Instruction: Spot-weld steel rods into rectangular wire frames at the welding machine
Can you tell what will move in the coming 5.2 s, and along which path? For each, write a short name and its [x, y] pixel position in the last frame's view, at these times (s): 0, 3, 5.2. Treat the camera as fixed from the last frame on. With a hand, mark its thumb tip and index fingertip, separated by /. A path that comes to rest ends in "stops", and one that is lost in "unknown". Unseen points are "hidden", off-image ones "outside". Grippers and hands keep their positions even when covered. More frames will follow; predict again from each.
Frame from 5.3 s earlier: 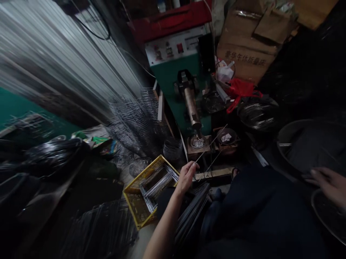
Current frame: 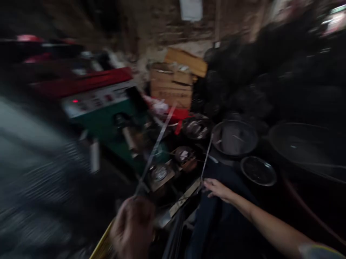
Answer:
rectangular wire frame: hidden outside [175, 173]
right hand: [204, 184]/[201, 186] outside unknown

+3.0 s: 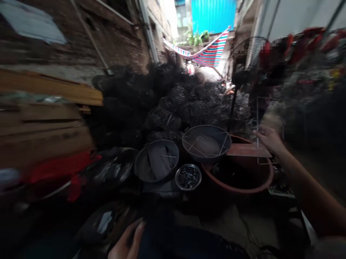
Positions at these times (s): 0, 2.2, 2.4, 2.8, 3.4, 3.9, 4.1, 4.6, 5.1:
rectangular wire frame: [268, 131] outside outside outside outside outside outside outside outside

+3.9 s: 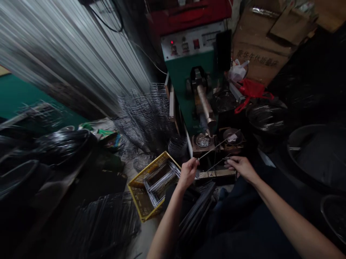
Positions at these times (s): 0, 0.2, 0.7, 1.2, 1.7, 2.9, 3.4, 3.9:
rectangular wire frame: [216, 155] [212, 153] [211, 148] [210, 146] [209, 142] [215, 140] [213, 143] [222, 148]
left hand: [198, 161]/[198, 167] [196, 163]/[196, 169] [195, 162]/[194, 169] [195, 160]/[194, 166] [194, 159]/[195, 164] [197, 150]/[199, 155] [197, 147]/[199, 152] [200, 158]/[201, 165]
right hand: [226, 160]/[227, 160] [215, 155]/[218, 159] [212, 147]/[213, 151] [211, 144]/[213, 148] [210, 142]/[212, 145] [216, 138]/[217, 141] [218, 141]/[218, 146] [228, 200]/[225, 199]

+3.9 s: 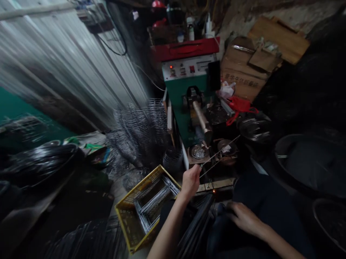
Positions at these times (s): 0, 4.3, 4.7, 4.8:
rectangular wire frame: hidden hidden [336, 180] [312, 181]
left hand: [199, 168]/[200, 175] [298, 220]/[292, 215] [273, 181]/[265, 168] [267, 180]/[262, 171]

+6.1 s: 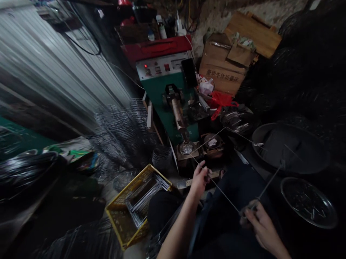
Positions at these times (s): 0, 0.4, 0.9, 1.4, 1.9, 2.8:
rectangular wire frame: [238, 167] [227, 164] [221, 171] [229, 168] [228, 168] [235, 173]
left hand: [208, 168]/[205, 162] [224, 202]/[218, 189] [208, 207]/[202, 193] [214, 207]/[206, 194] [214, 205]/[209, 193] [210, 191]/[204, 177]
right hand: [247, 210]/[249, 211] [227, 204]/[230, 208] [261, 183]/[261, 187] [282, 186]/[284, 188] [283, 187]/[285, 188] [277, 198]/[276, 199]

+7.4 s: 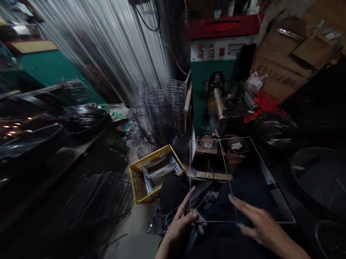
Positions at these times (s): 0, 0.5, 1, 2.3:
rectangular wire frame: [231, 179] [231, 175] [227, 169] [210, 123]
straight steel rod: [228, 178] [227, 175] [226, 169] [209, 122]
left hand: [197, 213]/[191, 189] [197, 209]/[190, 185] [197, 202]/[192, 180] [193, 139]/[187, 133]
right hand: [241, 224]/[229, 198] [241, 219]/[229, 194] [236, 209]/[227, 188] [222, 137]/[221, 130]

